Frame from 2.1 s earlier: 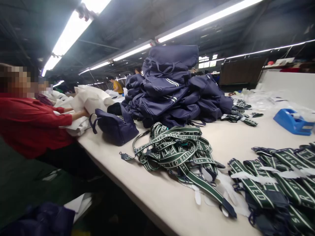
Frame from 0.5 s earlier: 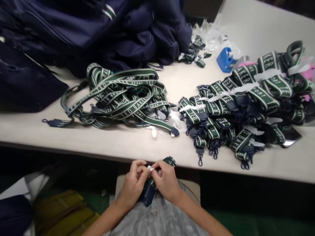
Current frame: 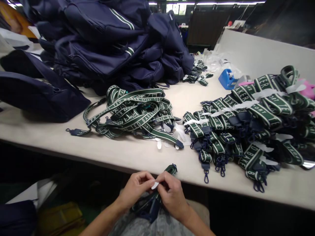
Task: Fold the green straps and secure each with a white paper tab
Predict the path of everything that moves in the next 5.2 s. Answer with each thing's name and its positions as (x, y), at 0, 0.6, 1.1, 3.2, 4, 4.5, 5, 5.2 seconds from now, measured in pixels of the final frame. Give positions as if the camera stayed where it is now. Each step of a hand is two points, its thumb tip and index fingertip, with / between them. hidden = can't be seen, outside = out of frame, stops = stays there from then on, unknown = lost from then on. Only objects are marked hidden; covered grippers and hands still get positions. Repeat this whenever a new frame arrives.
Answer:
green lettered strap with navy clips: (157, 193) (160, 172) (151, 181) hidden hidden hidden hidden hidden
white paper tab: (155, 186) (160, 171) (149, 170) hidden hidden hidden hidden hidden
tangled bunch of green straps: (135, 114) (135, 114) (135, 114) (135, 114) (125, 116) (143, 109) (186, 101) (200, 99)
left hand: (156, 180)/(153, 185) (159, 168)/(160, 173) (142, 165)/(144, 171) (163, 148)/(160, 152) unknown
right hand: (158, 182)/(157, 185) (162, 168)/(163, 177) (154, 170)/(159, 178) outside (165, 112)/(170, 104) (157, 117)/(167, 110) (177, 114)/(178, 111) (181, 113)/(180, 110)

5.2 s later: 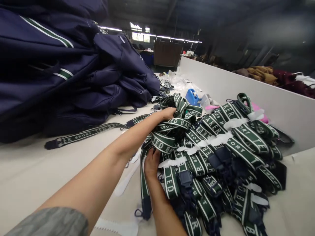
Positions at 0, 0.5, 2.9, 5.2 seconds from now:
tangled bunch of green straps: (172, 128) (160, 127) (168, 138) (168, 138)
left hand: (177, 116)/(175, 113) (134, 133)/(143, 125) unknown

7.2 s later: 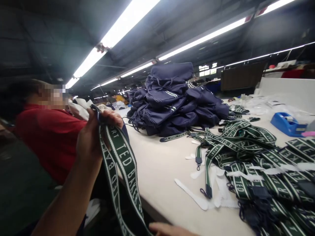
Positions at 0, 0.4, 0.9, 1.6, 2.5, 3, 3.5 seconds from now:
green lettered strap with navy clips: (121, 174) (174, 180) (186, 187) (181, 184) (187, 194) (190, 195) (189, 191)
left hand: (89, 107)/(103, 111) (165, 119)/(171, 138) (184, 151)/(173, 131) (178, 149)/(178, 148) (182, 165)/(184, 166) (181, 164)/(180, 162) (187, 162)/(183, 156)
right hand: outside/(149, 223) (172, 150)/(167, 139) (181, 144)/(176, 141) (182, 148)/(190, 156) (179, 169)/(193, 172) (182, 169)/(185, 169) (188, 150)/(197, 159)

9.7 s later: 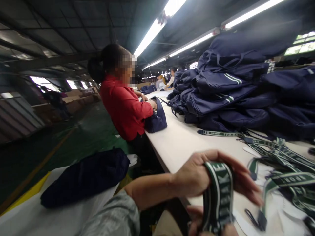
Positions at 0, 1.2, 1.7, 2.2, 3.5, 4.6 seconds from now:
green lettered strap with navy clips: (218, 197) (219, 165) (221, 166) (212, 159) (233, 197) (223, 203)
right hand: (199, 218)/(195, 212) (224, 207)/(220, 218) (230, 225)/(230, 222) (241, 234)/(233, 224) (241, 219)/(240, 198) (223, 203)/(218, 208)

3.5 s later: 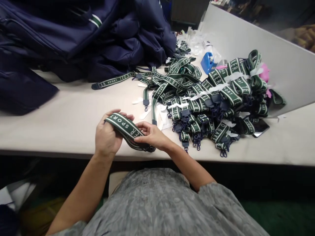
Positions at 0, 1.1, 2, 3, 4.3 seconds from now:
green lettered strap with navy clips: (128, 131) (127, 141) (117, 163) (109, 161) (127, 148)
white paper tab: hidden (142, 115) (142, 115) (131, 110) (134, 149)
left hand: (119, 116)/(119, 113) (122, 123)/(132, 123) (116, 153)/(125, 149) (112, 158)/(116, 157) (130, 146)/(131, 149)
right hand: (134, 142)/(134, 128) (125, 142)/(128, 145) (115, 156)/(118, 164) (131, 112)/(133, 114) (135, 147)/(136, 148)

